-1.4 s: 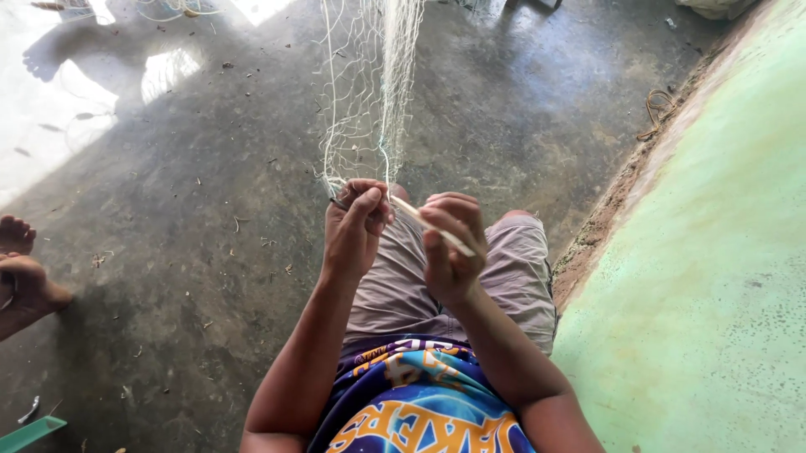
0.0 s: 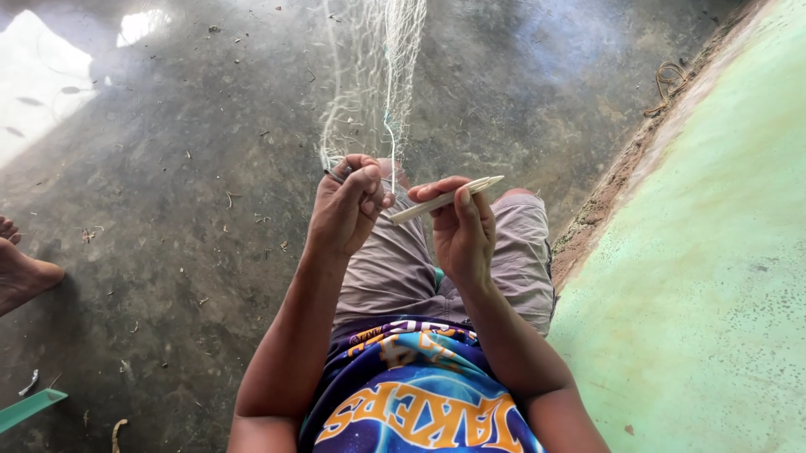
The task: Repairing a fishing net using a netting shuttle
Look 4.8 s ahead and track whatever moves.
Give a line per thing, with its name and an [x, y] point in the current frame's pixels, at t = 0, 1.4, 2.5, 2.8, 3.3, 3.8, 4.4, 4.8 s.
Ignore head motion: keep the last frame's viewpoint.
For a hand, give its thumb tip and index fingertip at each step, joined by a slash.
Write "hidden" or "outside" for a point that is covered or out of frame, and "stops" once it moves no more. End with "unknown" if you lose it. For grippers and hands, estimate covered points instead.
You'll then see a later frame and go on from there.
cream netting shuttle: [447, 199] [438, 239] [409, 310] [428, 294] [440, 273] [427, 283] [455, 218] [401, 199]
white fishing net: [375, 82] [377, 86] [372, 94] [370, 89] [347, 70] [315, 76] [355, 69] [368, 66]
left hand: [376, 172]/[373, 167] [377, 173]/[374, 171] [375, 189]/[373, 189] [363, 196]/[367, 183] [336, 192]/[344, 189] [297, 227]/[304, 216] [331, 222]/[339, 212] [343, 221]/[355, 212]
right hand: [468, 192]/[441, 189] [447, 232]/[423, 229] [408, 310]/[391, 308] [429, 294]/[405, 292] [447, 271]/[423, 266] [440, 277]/[413, 277] [459, 209]/[447, 198] [396, 202]/[392, 193]

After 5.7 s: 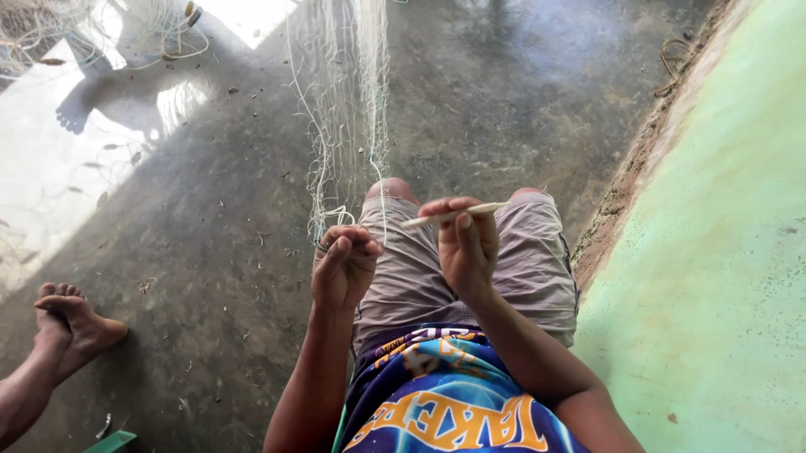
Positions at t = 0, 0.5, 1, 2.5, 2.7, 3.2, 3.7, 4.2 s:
cream netting shuttle: [455, 214] [404, 314] [420, 272] hidden [395, 222] [380, 237] [432, 240] [438, 243]
white fishing net: [345, 113] [350, 123] [344, 144] [336, 123] [338, 116] [358, 105] [349, 103] [319, 112]
left hand: [344, 244]/[351, 233] [397, 252]/[385, 246] [379, 249]/[361, 244] [350, 242]/[339, 236] [353, 243]/[343, 236] [366, 248]/[358, 241] [364, 230]/[353, 225] [322, 227]/[328, 213]
right hand: [469, 216]/[453, 208] [399, 313]/[380, 303] [415, 278]/[411, 252] [405, 228]/[396, 215] [384, 228]/[377, 211] [375, 251]/[368, 235] [428, 244]/[414, 224] [414, 250]/[409, 245]

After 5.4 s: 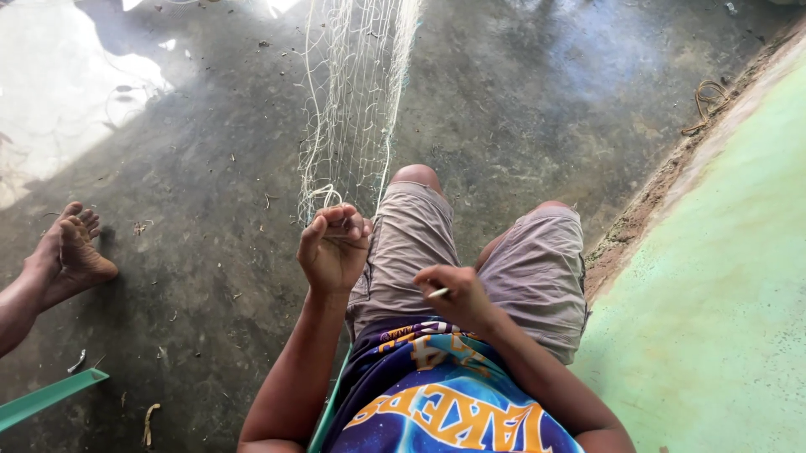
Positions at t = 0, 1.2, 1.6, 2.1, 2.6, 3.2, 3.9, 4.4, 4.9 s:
cream netting shuttle: [442, 291] [407, 327] [405, 330] [416, 324] [318, 282] [442, 203] [417, 203] [522, 236] [439, 205]
white fishing net: [355, 101] [375, 120] [371, 124] [367, 110] [355, 87] [380, 94] [417, 93] [409, 94] [409, 90]
left hand: [319, 221]/[337, 209] [336, 234]/[363, 230] [339, 235]/[364, 232] [342, 225]/[357, 215] [366, 199]/[353, 199] [362, 195]/[369, 193] [389, 206]/[398, 209] [385, 196]/[395, 199] [383, 197]/[395, 198]
right hand: [423, 285]/[414, 281] [395, 322]/[398, 325] [396, 324]/[399, 327] [406, 315]/[406, 315] [340, 243]/[337, 244] [414, 204]/[421, 189] [414, 211]/[421, 194] [523, 249]/[511, 219] [443, 214]/[439, 194]

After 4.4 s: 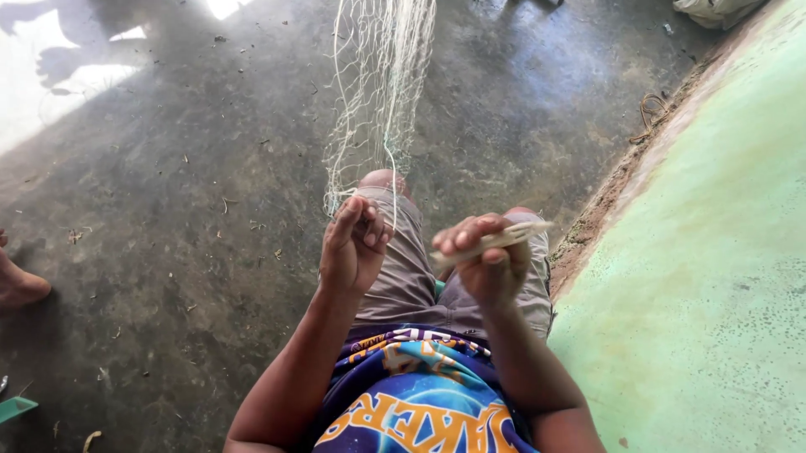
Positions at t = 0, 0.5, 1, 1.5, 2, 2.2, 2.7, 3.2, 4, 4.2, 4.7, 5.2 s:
cream netting shuttle: [492, 242] [409, 210] [396, 208] [440, 230] [438, 202] [450, 167] [460, 188] [453, 219] [473, 268] [470, 281] [513, 260] [407, 360]
white fishing net: [378, 98] [378, 93] [394, 89] [392, 86] [392, 88] [393, 90] [388, 87] [392, 88] [402, 94] [400, 95] [395, 98] [394, 107]
left hand: [354, 202]/[364, 204] [352, 203]/[364, 203] [360, 207]/[375, 210] [374, 199]/[377, 199] [376, 183]/[383, 180] [384, 187]/[389, 181] [383, 175]/[383, 175] [385, 174]/[387, 177] [406, 187]/[404, 188] [402, 184]/[398, 190] [395, 187]/[390, 193] [393, 207]/[383, 219]
right hand: [494, 254]/[481, 224] [414, 219]/[410, 200] [395, 222]/[394, 198] [422, 231]/[408, 206] [433, 220]/[430, 210] [442, 194]/[444, 193] [449, 205]/[450, 207] [438, 235]/[441, 237] [451, 277]/[450, 277] [451, 291]/[449, 293] [487, 274]/[477, 272] [404, 359]/[393, 361]

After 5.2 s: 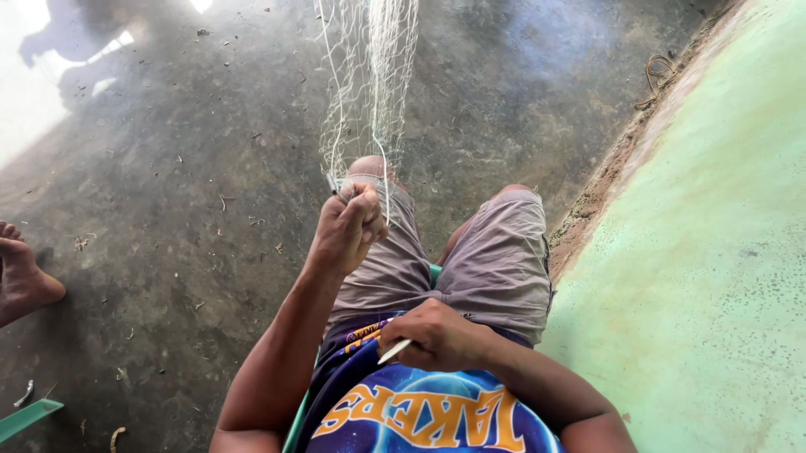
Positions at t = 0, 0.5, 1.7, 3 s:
cream netting shuttle: [398, 349] [403, 317] [433, 198] [418, 254]
white fishing net: [368, 91] [330, 81] [336, 83] [305, 57]
left hand: [376, 195]/[366, 208] [357, 209]/[348, 190] [319, 216]/[325, 209] [326, 200]/[320, 194]
right hand: [395, 348]/[383, 351] [388, 322]/[373, 323] [415, 197]/[399, 202] [415, 263]/[413, 222]

